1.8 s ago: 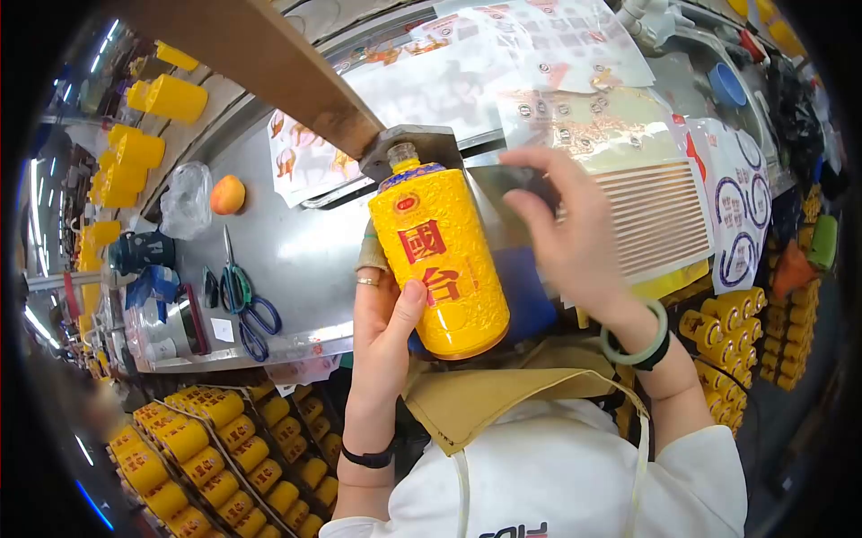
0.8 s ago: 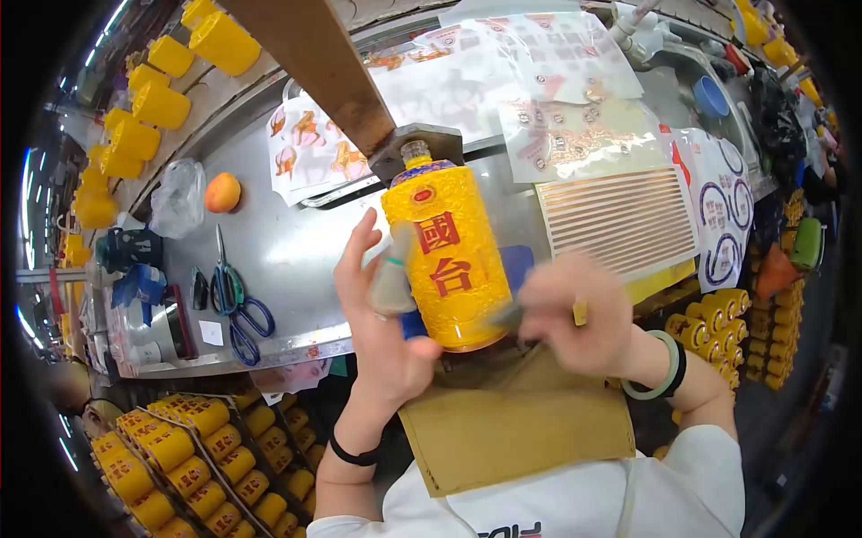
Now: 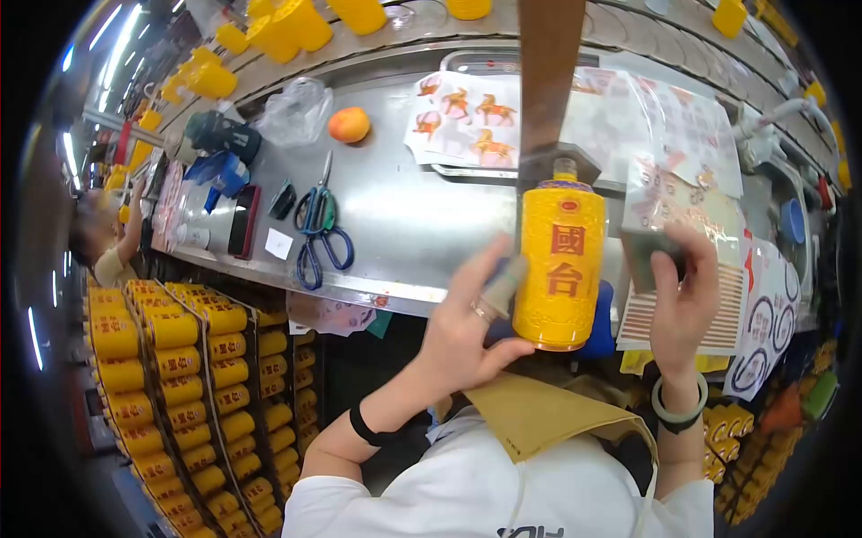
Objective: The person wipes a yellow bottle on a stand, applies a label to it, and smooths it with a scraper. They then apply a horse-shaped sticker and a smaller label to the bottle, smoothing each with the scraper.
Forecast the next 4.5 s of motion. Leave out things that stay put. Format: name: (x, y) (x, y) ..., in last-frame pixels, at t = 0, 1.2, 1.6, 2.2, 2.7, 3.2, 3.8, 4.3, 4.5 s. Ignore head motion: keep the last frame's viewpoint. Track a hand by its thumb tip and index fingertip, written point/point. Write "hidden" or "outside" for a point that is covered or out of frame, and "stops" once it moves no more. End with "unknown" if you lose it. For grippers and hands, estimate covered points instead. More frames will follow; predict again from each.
green-edged scraper: (644, 257) (551, 220) (688, 233) (640, 214) (584, 179) (604, 167) (639, 219) (622, 277) (624, 271)
black scraper: hidden (487, 232) (414, 244) stops
left hand: (539, 344)/(522, 267) (475, 236)/(488, 187) (580, 363)/(565, 259) (551, 331)/(527, 260) (555, 337)/(506, 249) (552, 336)/(503, 251) (550, 292)/(503, 212) (557, 278)/(527, 206) (557, 286)/(528, 208)
right hand: (657, 256)/(667, 231) (559, 326)/(600, 235) (692, 245)/(721, 195) (651, 221)/(662, 194) (591, 216)/(588, 176) (620, 194)/(621, 176) (625, 231)/(638, 193) (572, 287)/(601, 255) (595, 277)/(609, 244)

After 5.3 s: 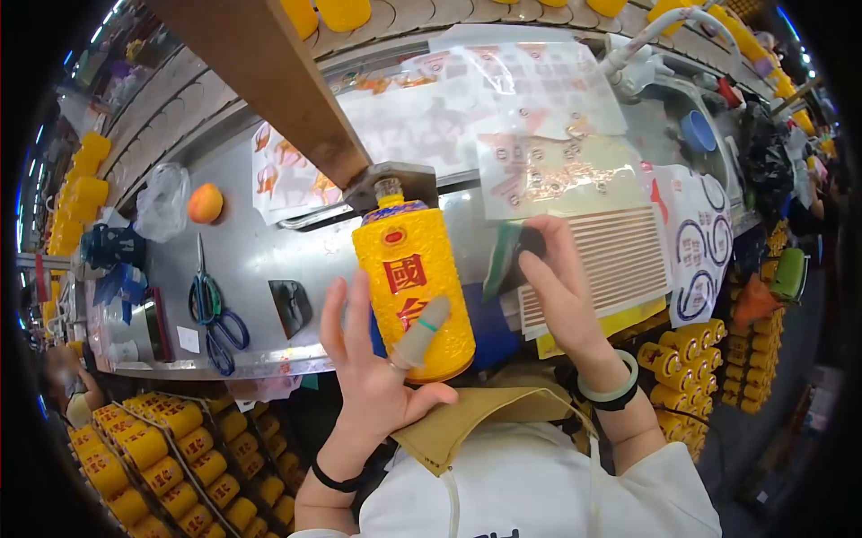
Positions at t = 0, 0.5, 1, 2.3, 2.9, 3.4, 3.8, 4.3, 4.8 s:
green-edged scraper: (510, 258) (602, 240) (641, 204) hidden (750, 210) (638, 144) (630, 133) (630, 166) (620, 253)
left hand: (467, 384)/(431, 309) (420, 403)/(384, 302) (381, 391)/(362, 287) (271, 329)/(269, 248) (278, 341)/(270, 236) (318, 406)/(282, 292) (316, 394)/(277, 283) (317, 390)/(290, 280) (362, 412)/(358, 299)
right hand: (521, 258)/(525, 222) (596, 241)/(586, 217) (646, 204)/(627, 184) (755, 270)/(756, 271) (739, 211)/(740, 201) (621, 171)/(630, 151) (623, 156)/(619, 134) (622, 133)/(627, 129) (567, 251)/(588, 249)

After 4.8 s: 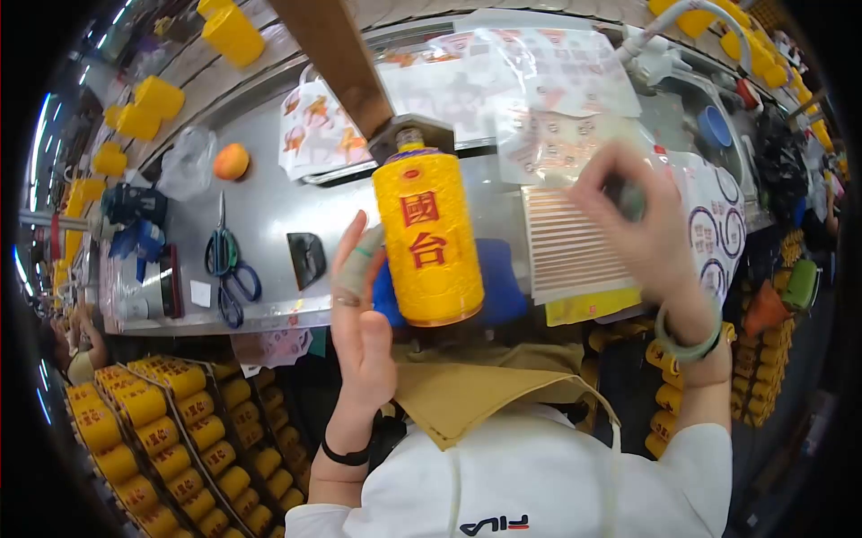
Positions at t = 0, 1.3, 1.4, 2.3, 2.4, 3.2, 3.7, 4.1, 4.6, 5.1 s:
green-edged scraper: (625, 196) (503, 268) stops
left hand: (364, 325)/(373, 227) (433, 306)/(383, 222) (418, 305)/(379, 228) (450, 309)/(386, 233) (452, 309)/(389, 234) (449, 309)/(384, 236) (447, 310)/(382, 237) stops
right hand: (574, 192)/(594, 192) (441, 278)/(470, 263) (442, 278)/(471, 262) (436, 275)/(471, 259) (435, 275)/(470, 259) (445, 269)/(473, 259) (447, 269)/(473, 260) (444, 274)/(471, 259) stops

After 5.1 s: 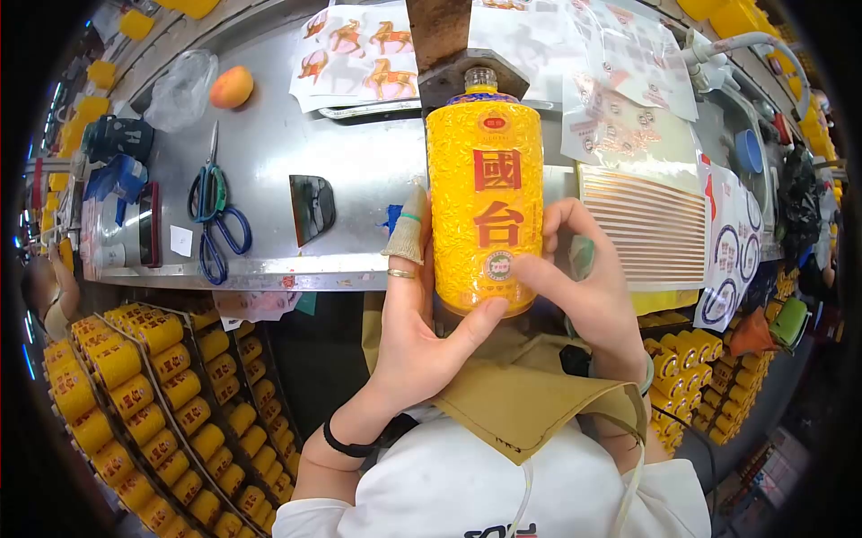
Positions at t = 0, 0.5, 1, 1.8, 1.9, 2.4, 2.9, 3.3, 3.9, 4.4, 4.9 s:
green-edged scraper: (582, 256) (582, 255) (505, 268) (565, 305) (570, 303) (561, 328) (559, 319) (572, 310) (569, 314) (577, 310) (510, 275)
small round-emblem label: (498, 265) (499, 266) (498, 266) (497, 266) (496, 266) (543, 257) (524, 260) (499, 263) (473, 264) (476, 264) (486, 267)
left hand: (497, 305)/(425, 196) (501, 303)/(427, 197) (504, 297)/(433, 193) (505, 295)/(435, 193) (509, 299)/(433, 192) (497, 298)/(435, 207) (487, 299)/(430, 211) (466, 298)/(482, 279) (462, 291)/(476, 286) (477, 287)/(436, 218) (481, 294)/(426, 206)
right hand: (511, 264)/(539, 242) (511, 266)/(537, 239) (547, 270)/(522, 222) (574, 287)/(575, 269) (585, 284)/(588, 265) (571, 308)/(574, 290) (568, 302)/(573, 286) (592, 287)/(589, 272) (592, 289)/(588, 275) (599, 283)/(593, 267) (533, 288)/(514, 244)

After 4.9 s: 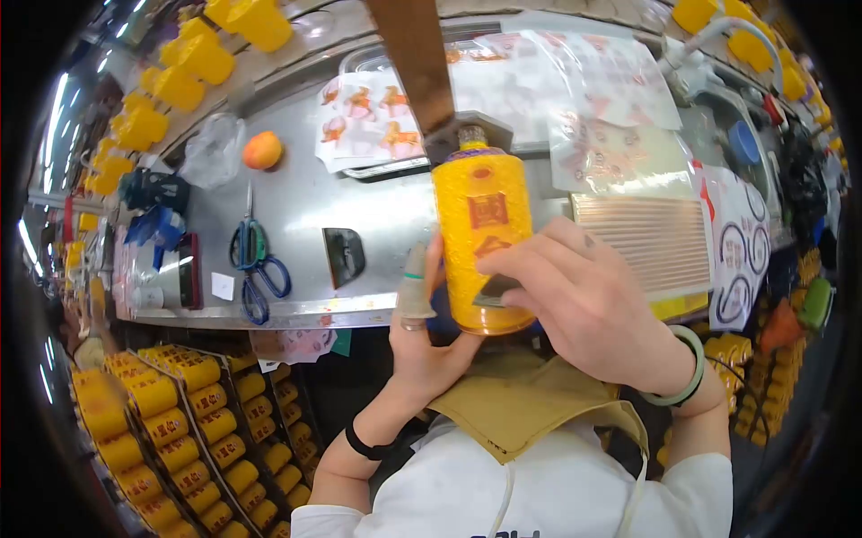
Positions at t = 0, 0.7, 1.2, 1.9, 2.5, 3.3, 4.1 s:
green-edged scraper: (498, 289) (593, 249) (567, 325) (571, 334) (608, 320) (555, 355) (527, 352)
small round-emblem label: (488, 290) (499, 291) (499, 291) (499, 291) (508, 288) (520, 285) (532, 281)
left hand: (490, 316)/(436, 245) (152, 328)/(112, 236) (501, 382)/(467, 298) (469, 324)/(470, 316) (504, 322)/(512, 316) (499, 319)/(427, 242) (508, 316)/(434, 244)
right hand: (521, 299)/(496, 264) (610, 243)/(596, 202) (582, 311)/(579, 287) (580, 323)/(583, 303) (623, 297)/(631, 270) (565, 331)/(569, 308) (534, 334)/(539, 318)

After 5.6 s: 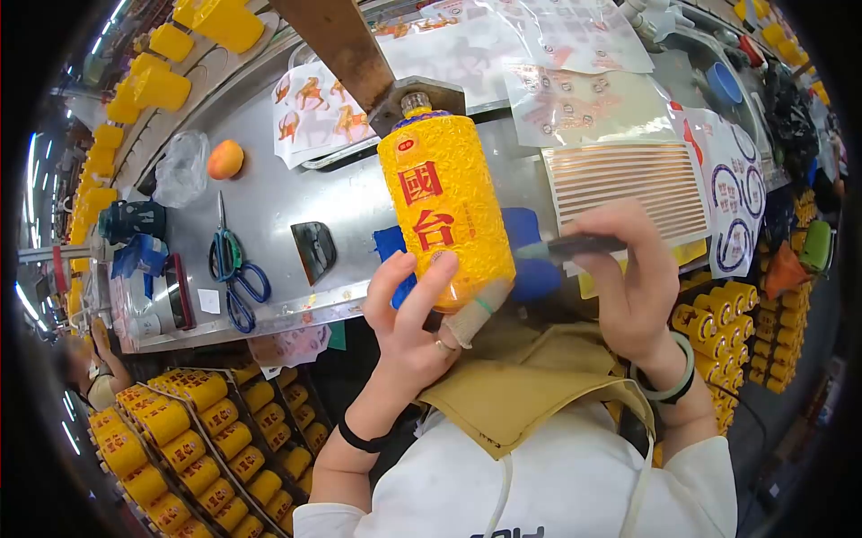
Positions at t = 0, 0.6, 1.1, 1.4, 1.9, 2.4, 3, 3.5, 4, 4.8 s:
yellow bottle with red characters: (444, 208) (445, 207) (443, 205) (444, 212) (448, 211) (447, 210) (450, 211) (450, 206) (446, 207) (416, 197)
green-edged scraper: (566, 247) (500, 136) (443, 343) (389, 98) (493, 323) (487, 356) (584, 234) (620, 199) (500, 57) (353, 40)
small round-emblem label: hidden (444, 264) (466, 260) (466, 260) (496, 247) (499, 245) hidden hidden hidden hidden
left hand: (463, 294)/(488, 288) (479, 278)/(481, 239) (470, 287)/(388, 220) (473, 287)/(356, 221) (460, 290)/(387, 227) (476, 278)/(376, 217) (502, 295)/(400, 212) (506, 287)/(402, 201) (493, 280)/(403, 202) (408, 274)/(382, 207)
right hand: (578, 252)/(579, 223) (526, 134)/(494, 95) (475, 361)/(450, 350) (435, 119)/(411, 93) (515, 360)/(488, 367) (520, 365)/(509, 362) (595, 225)/(583, 195) (589, 198)/(598, 186) (510, 63)/(472, 52) (359, 65)/(360, 44)

